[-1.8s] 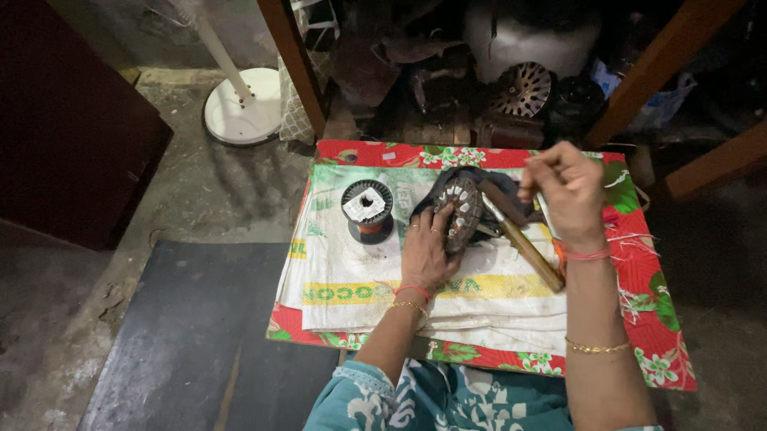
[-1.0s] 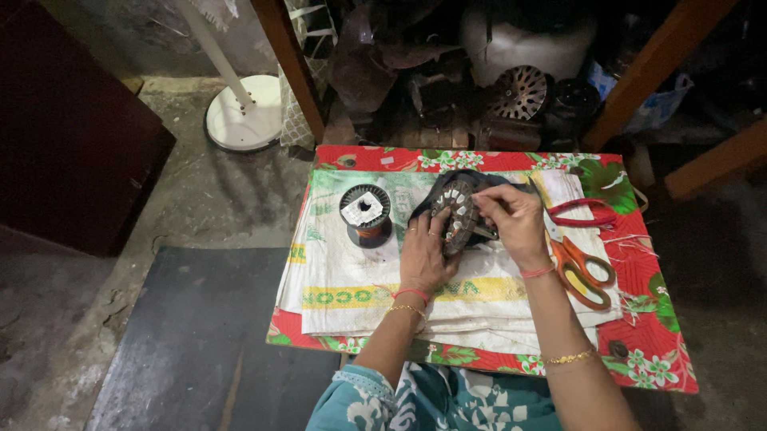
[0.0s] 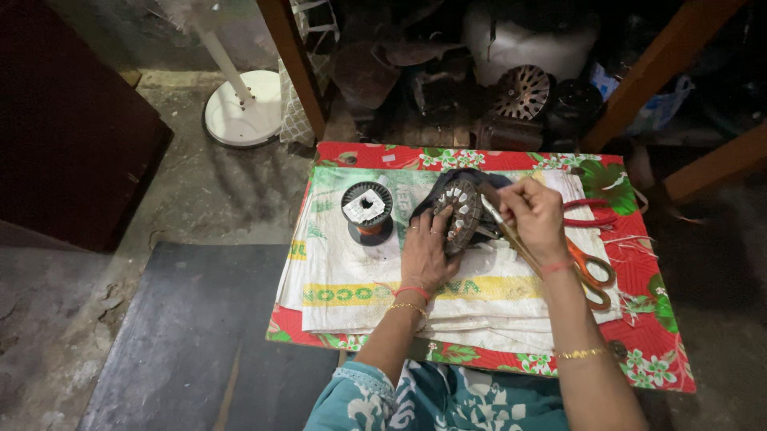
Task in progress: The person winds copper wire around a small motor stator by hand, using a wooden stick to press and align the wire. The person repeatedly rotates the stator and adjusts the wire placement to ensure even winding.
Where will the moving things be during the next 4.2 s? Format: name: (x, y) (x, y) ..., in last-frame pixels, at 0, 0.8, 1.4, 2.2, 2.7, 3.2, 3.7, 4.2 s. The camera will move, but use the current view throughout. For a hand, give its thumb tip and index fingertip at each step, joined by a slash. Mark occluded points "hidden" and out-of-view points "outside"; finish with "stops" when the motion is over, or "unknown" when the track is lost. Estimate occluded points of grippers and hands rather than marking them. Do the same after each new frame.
black spool of copper wire: (368, 214) (368, 214) (368, 214) (368, 214) (368, 214) (379, 216) (403, 196) (404, 239)
round metal motor stator with white slot liners: (459, 214) (460, 215) (458, 217) (470, 214) (474, 217) (479, 208) stops
left hand: (459, 254)/(447, 205) (459, 252)/(447, 205) (459, 253)/(447, 207) (434, 294)/(430, 237) (405, 251)/(391, 289) (386, 220)/(380, 180) (408, 218)/(371, 172) (408, 242)/(393, 196)
right hand: (502, 193)/(499, 197) (516, 229)/(511, 230) (608, 248)/(610, 233) (465, 233)/(493, 197) (473, 237)/(489, 203) (483, 225)/(511, 200) (409, 261)/(407, 236) (435, 237)/(430, 244)

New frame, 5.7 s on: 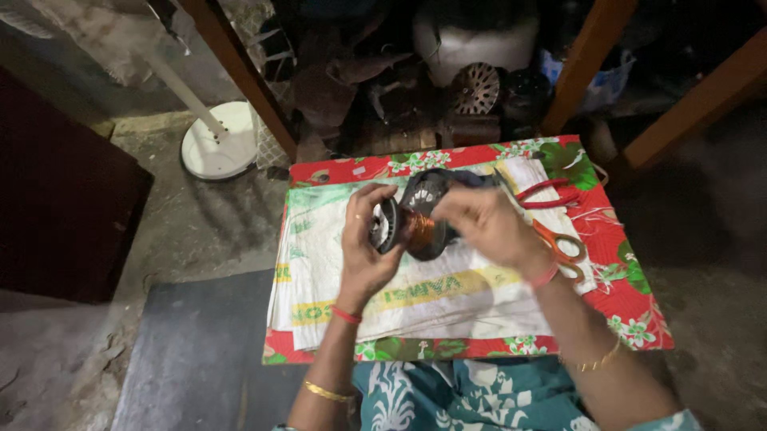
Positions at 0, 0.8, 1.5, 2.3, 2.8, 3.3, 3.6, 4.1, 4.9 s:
black spool of copper wire: (407, 230) (394, 201) (383, 201) (417, 233) (328, 256) (334, 217) stops
round metal motor stator with white slot liners: (429, 199) (429, 199) (429, 199) (429, 199) (429, 199) (429, 199) (422, 209) (424, 212) (432, 216)
left hand: (410, 229)/(390, 191) (376, 195)/(359, 167) (385, 197)/(350, 175) (418, 243)/(418, 196) (343, 257)/(348, 221) (376, 230)/(353, 194) (411, 250)/(391, 210) (421, 258)/(413, 230) (437, 254)/(414, 222)
right hand: (441, 214)/(438, 219) (421, 243)/(410, 237) (430, 245)/(429, 245) (440, 204)/(440, 206) (428, 219)/(428, 217) (432, 210)/(428, 210) (437, 196)/(447, 175) (430, 194)/(432, 189) (429, 204)/(433, 189)

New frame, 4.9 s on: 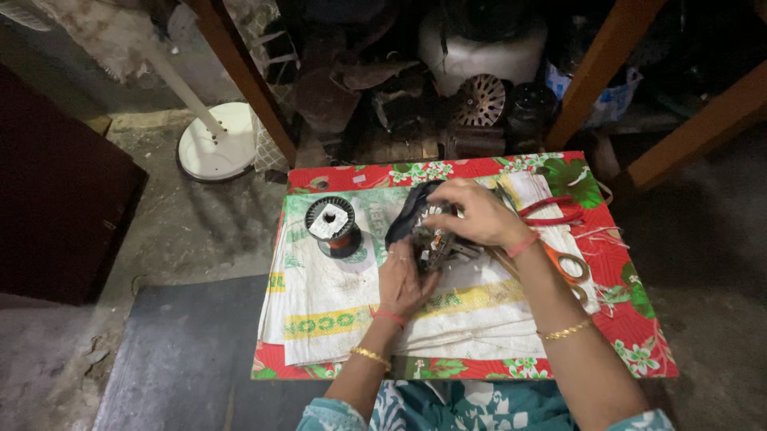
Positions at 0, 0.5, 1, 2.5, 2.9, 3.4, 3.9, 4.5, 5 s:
right hand: (431, 218)/(435, 202) (445, 218)/(443, 224) (445, 194)/(451, 193) (429, 212)/(433, 214) (435, 202)/(433, 189) (442, 232)/(447, 226) (452, 180)/(458, 189) (441, 236)/(438, 213) (442, 222)/(447, 227)

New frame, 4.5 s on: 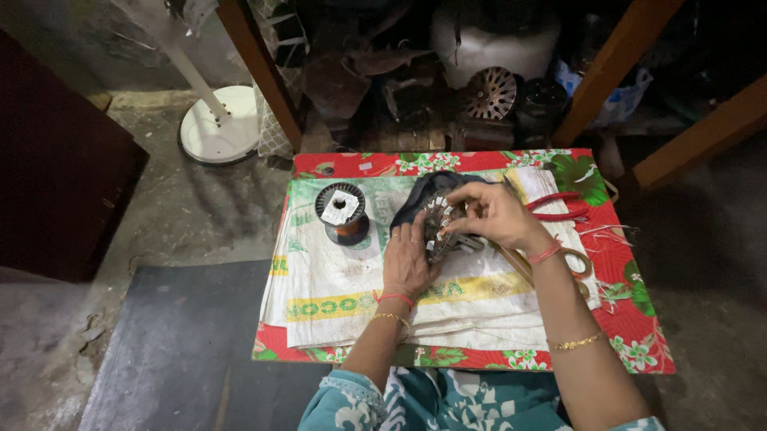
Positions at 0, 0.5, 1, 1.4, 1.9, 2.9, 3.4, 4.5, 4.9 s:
right hand: (450, 225)/(448, 203) (451, 212)/(456, 217) (455, 207)/(463, 215) (463, 214)/(471, 222) (470, 213)/(474, 221) (485, 199)/(486, 205) (437, 181)/(441, 151) (476, 184)/(486, 184) (429, 192)/(439, 181)

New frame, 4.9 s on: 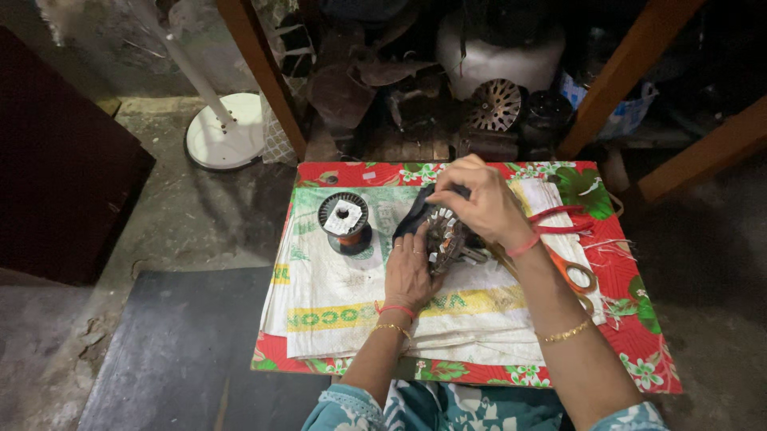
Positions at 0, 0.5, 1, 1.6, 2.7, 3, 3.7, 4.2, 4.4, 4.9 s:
right hand: (433, 203)/(443, 192) (452, 231)/(456, 223) (445, 229)/(453, 224) (458, 220)/(468, 216) (451, 218)/(454, 197) (447, 231)/(456, 226) (471, 225)/(483, 224) (467, 188)/(475, 185) (442, 188)/(453, 186) (459, 224)/(460, 211)

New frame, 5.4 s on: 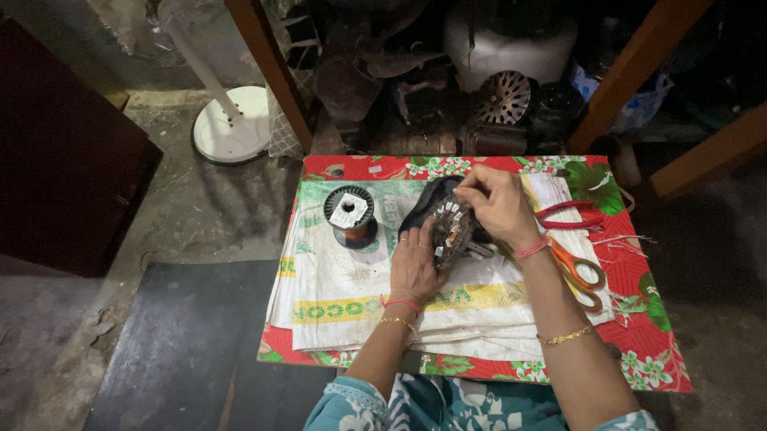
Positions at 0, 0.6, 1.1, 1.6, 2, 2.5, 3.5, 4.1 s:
right hand: (459, 192)/(463, 194) (488, 197)/(492, 202) (481, 208)/(481, 176) (473, 218)/(475, 215) (466, 186)/(469, 188) (433, 202)/(437, 185) (480, 200)/(490, 203) (472, 171)/(476, 179)

